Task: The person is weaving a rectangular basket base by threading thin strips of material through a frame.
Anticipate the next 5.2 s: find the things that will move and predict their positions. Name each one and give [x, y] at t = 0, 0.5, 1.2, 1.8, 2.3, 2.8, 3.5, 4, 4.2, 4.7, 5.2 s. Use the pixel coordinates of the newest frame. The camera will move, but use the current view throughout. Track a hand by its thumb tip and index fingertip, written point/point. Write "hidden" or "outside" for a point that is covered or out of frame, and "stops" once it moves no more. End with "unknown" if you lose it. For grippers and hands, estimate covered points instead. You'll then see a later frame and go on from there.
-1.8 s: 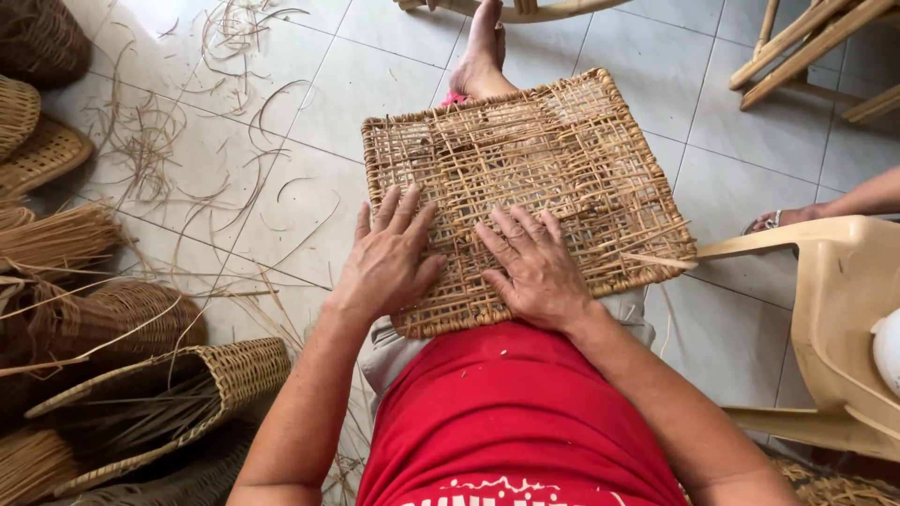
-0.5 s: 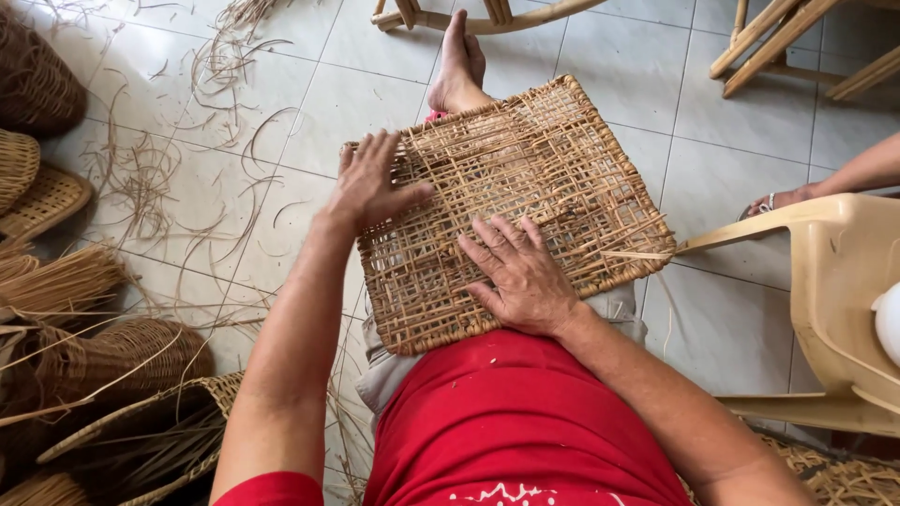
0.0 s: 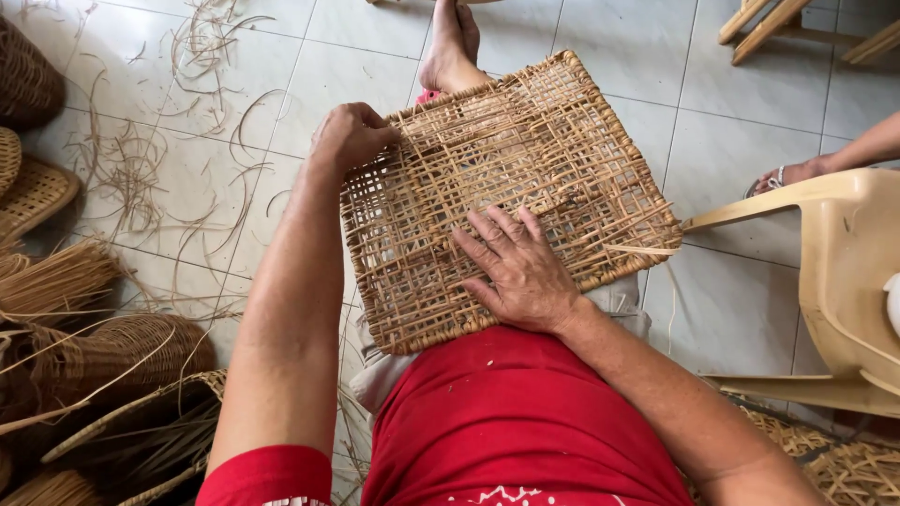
rectangular woven basket base: [506, 204] [510, 202] [508, 201] [491, 205] [493, 204] [492, 200] [415, 170] [227, 75] [163, 81] [558, 96] [491, 304]
left hand: [404, 138]/[389, 134] [396, 129]/[387, 133] [390, 129]/[386, 136] [391, 320]/[388, 273] [425, 342]/[397, 272] [564, 306]/[562, 235] [413, 284]/[408, 233] [190, 244]/[182, 292] [68, 313]/outside [437, 315]/[418, 242] outside/[412, 472]
right hand: [461, 286]/[452, 231] [436, 250]/[451, 218] [387, 207]/[388, 172] [625, 311]/[620, 307] [668, 231]/[658, 199] [649, 263]/[656, 208] [564, 260]/[555, 173] [507, 142]/[502, 98] outside outside [495, 135]/[486, 120]

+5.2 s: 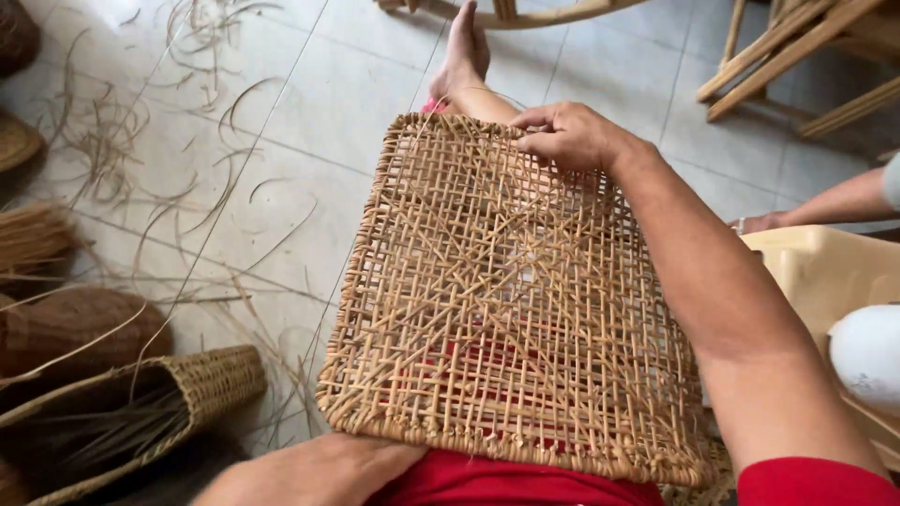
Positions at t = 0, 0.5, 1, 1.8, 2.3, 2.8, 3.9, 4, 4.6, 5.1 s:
rectangular woven basket base: [509, 302] [499, 318] [502, 314] [500, 323] [507, 305] [523, 255] [500, 314] [495, 303] [490, 305] [485, 303]
thin rattan weaving strip: [650, 264] [650, 264] [401, 102] [371, 172] [351, 217] [293, 168] [342, 226] [342, 220] [337, 224] [318, 223]
left hand: outside/[424, 460] [398, 220]/[375, 195] [357, 162]/[341, 125] [238, 233]/[239, 237] [367, 217]/[371, 217] [329, 179]/[305, 143] [359, 231]/[355, 232] [363, 232]/[359, 234] [364, 239]/[354, 245] [355, 236]/[350, 244]
right hand: [522, 145]/[510, 132] [466, 180]/[455, 178] [467, 180]/[455, 171] [469, 193]/[460, 172] [640, 280]/[640, 225] [692, 286]/[713, 206] [553, 383]/[532, 333] [528, 398]/[504, 346] [517, 395]/[496, 352] [462, 339]/[443, 300]

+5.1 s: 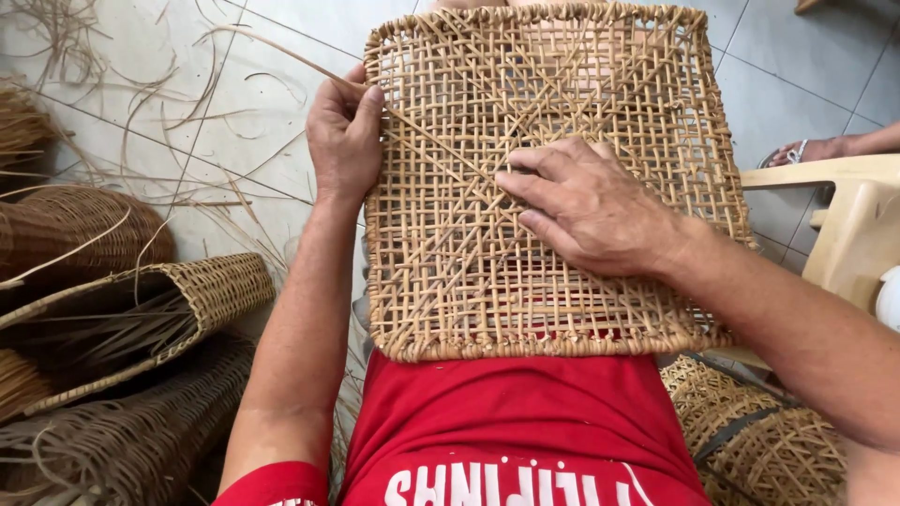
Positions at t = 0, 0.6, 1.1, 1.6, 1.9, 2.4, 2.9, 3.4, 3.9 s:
rectangular woven basket base: [548, 180] [548, 175] [549, 109] [548, 114] [549, 120] [539, 127] [544, 138] [549, 138] [546, 155]
thin rattan weaving strip: [330, 77] [311, 78] [281, 53] [304, 23] [304, 23] [304, 23] [326, 88] [389, 58] outside
left hand: [376, 92]/[371, 105] [361, 86]/[356, 99] [339, 53]/[339, 60] [389, 148]/[348, 94] [459, 203]/[437, 178] [443, 200]/[429, 182] [467, 130]/[459, 118] unknown
right hand: [523, 224]/[497, 177] [789, 255]/[796, 217] [781, 166]/[778, 108] [559, 191]/[525, 149] [502, 175]/[472, 151] [532, 165]/[490, 147] [566, 115]/[544, 104] [512, 125]/[477, 86] [623, 115]/[604, 131]

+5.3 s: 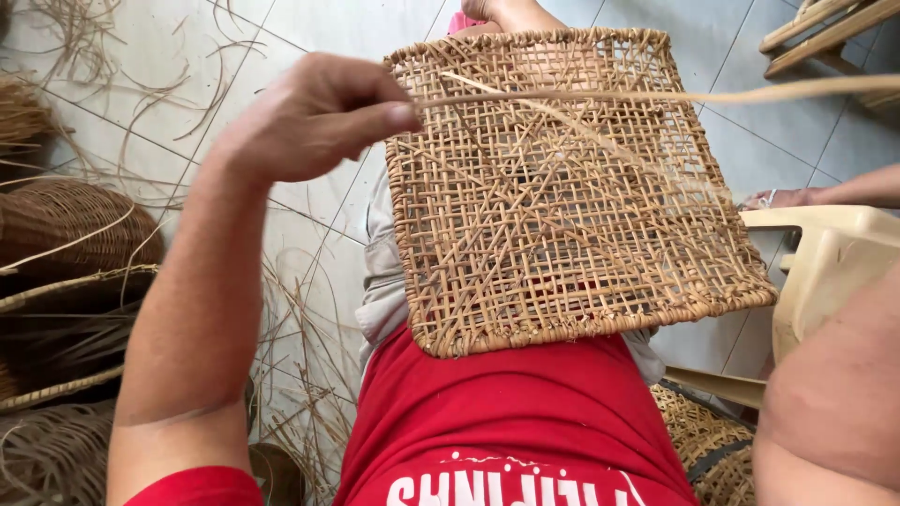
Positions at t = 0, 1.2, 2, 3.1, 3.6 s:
rectangular woven basket base: [560, 190] [560, 200] [565, 156] [578, 178] [577, 193]
thin rattan weaving strip: [577, 96] [402, 107] hidden [454, 19] [401, 72]
left hand: [410, 117]/[409, 136] [375, 103]/[391, 79] [433, 45]/[442, 43] [426, 9]/[441, 44] [381, 52]/[375, 62]
right hand: [876, 154]/[870, 108] [616, 359]/[606, 262] [660, 303]/[632, 268] outside outside

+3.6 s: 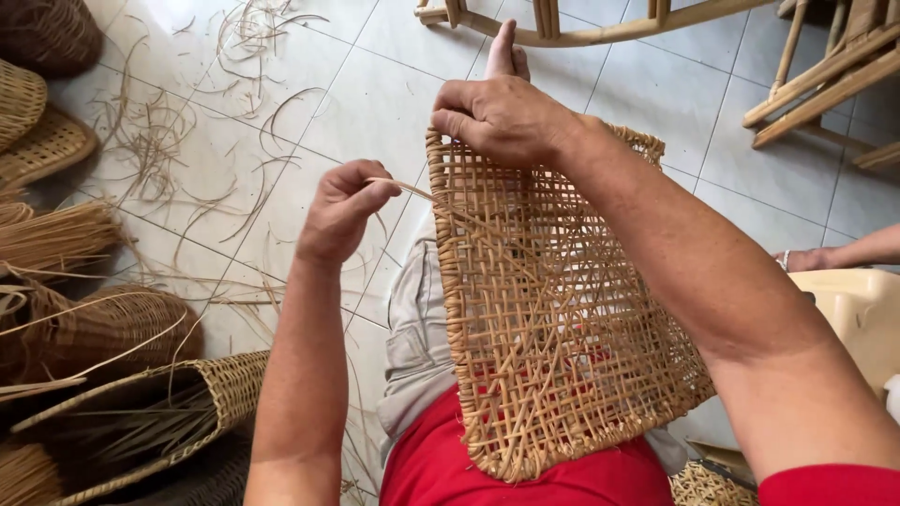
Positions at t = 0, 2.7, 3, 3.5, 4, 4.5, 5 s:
thin rattan weaving strip: [411, 190] [559, 127] [556, 125] [558, 125] [667, 111] [373, 214] [375, 302]
left hand: [392, 184]/[388, 191] [768, 63]/[738, 84] [771, 42]/[762, 57] [786, 38]/[769, 54] [625, 61]/[624, 63] [352, 223]/[351, 229] [397, 381]/[399, 383]

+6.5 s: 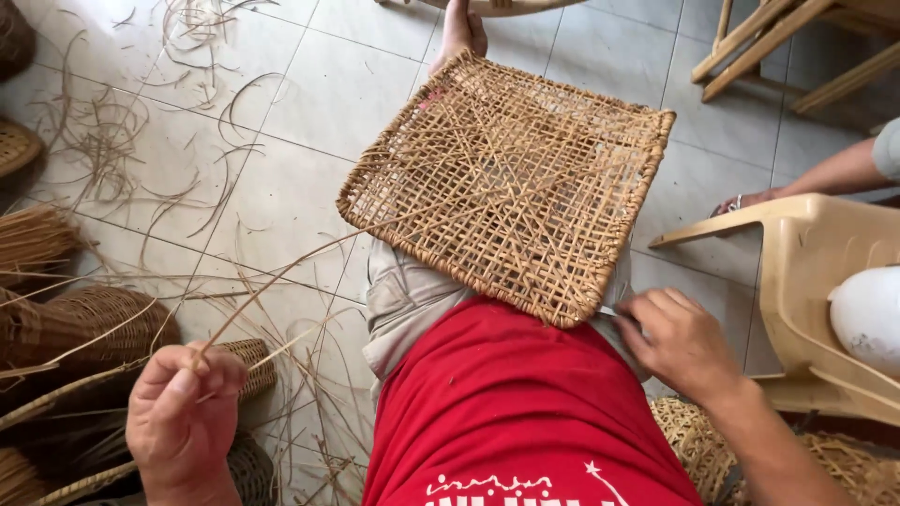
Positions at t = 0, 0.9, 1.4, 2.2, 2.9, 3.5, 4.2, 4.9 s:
red-handled scissors: [610, 312] [661, 312] [515, 270] [506, 301] [515, 328] [490, 275] [504, 275] [503, 280]
thin rattan weaving strip: [267, 285] [217, 292] [342, 261] [324, 254] [343, 283] [336, 258] [351, 252] [386, 275]
left hand: [193, 372]/[204, 372] [146, 370]/[154, 368] [424, 290]/[432, 280] [440, 306]/[445, 300] [372, 309]/[394, 302] [417, 281]/[418, 283] [429, 284]/[427, 286] [476, 303]/[475, 303]
right hand: [619, 323]/[625, 315] [685, 345]/[660, 323] [465, 301]/[472, 277] [529, 292]/[528, 325] [524, 371]/[534, 352] [497, 305]/[518, 281] [510, 296]/[533, 278] [510, 292]/[539, 270]

